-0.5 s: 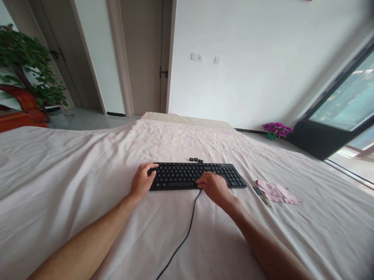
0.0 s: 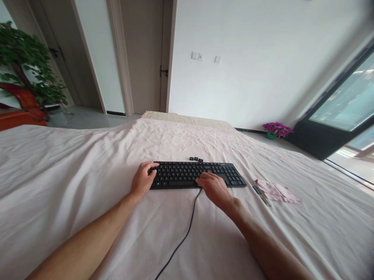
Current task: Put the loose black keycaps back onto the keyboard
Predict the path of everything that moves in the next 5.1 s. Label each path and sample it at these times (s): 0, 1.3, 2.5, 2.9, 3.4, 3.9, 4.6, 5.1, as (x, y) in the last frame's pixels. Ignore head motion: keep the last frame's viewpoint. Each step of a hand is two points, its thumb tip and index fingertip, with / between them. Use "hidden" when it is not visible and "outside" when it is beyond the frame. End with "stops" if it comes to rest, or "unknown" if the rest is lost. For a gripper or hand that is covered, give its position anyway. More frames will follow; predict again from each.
black keycap: (191, 159) (191, 159) (191, 159) (191, 158) (190, 156) (204, 179) (204, 182) (203, 182)
right hand: (199, 183)/(200, 188) (201, 184)/(197, 185) (198, 158)/(195, 158) (192, 156)/(193, 157) (192, 156)/(191, 156) (206, 179)/(203, 178) (206, 183)/(203, 183) (206, 183)/(202, 183)

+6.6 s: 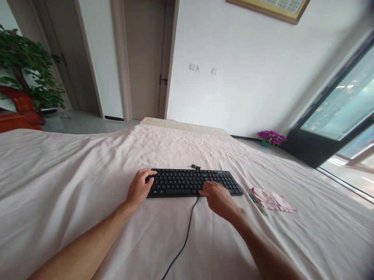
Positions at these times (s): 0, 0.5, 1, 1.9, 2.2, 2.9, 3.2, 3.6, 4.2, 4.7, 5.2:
black keycap: (193, 166) (193, 166) (193, 165) (208, 189) (206, 190) (206, 191) hidden hidden hidden hidden hidden
right hand: (208, 192)/(201, 196) (196, 164)/(195, 164) (195, 163)/(194, 164) (210, 191)/(206, 189) (209, 190)/(206, 191) (210, 191)/(210, 198) (213, 195)/(208, 198) (214, 199)/(207, 199) (202, 167)/(201, 166) stops

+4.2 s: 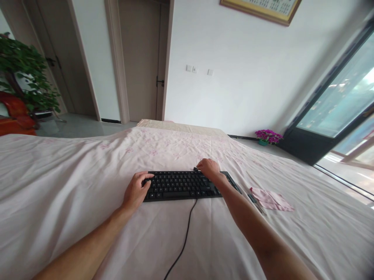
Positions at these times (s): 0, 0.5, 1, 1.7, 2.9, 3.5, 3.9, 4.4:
black keycap: (195, 169) (195, 168) (196, 165) (212, 191) (212, 192) hidden hidden hidden
right hand: (200, 168)/(198, 167) (197, 169)/(196, 167) (199, 167)/(197, 166) (213, 193)/(211, 193) (215, 195)/(211, 197) (216, 202)/(208, 198) (216, 199)/(208, 192) (214, 193)/(210, 193)

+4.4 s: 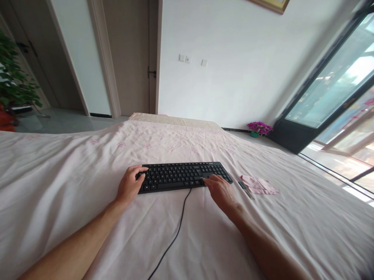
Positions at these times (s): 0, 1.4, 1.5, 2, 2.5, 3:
black wired keyboard: (183, 176) (183, 176) (183, 176) (183, 176) (181, 177) (188, 166)
left hand: (143, 174)/(147, 169) (143, 174)/(147, 169) (143, 174)/(147, 169) (143, 174)/(146, 169) (141, 173)/(138, 164) (149, 159)/(147, 154)
right hand: (207, 182)/(203, 182) (208, 185)/(205, 187) (208, 186)/(204, 187) (208, 189)/(203, 190) (228, 173)/(228, 167) (230, 165)/(232, 161)

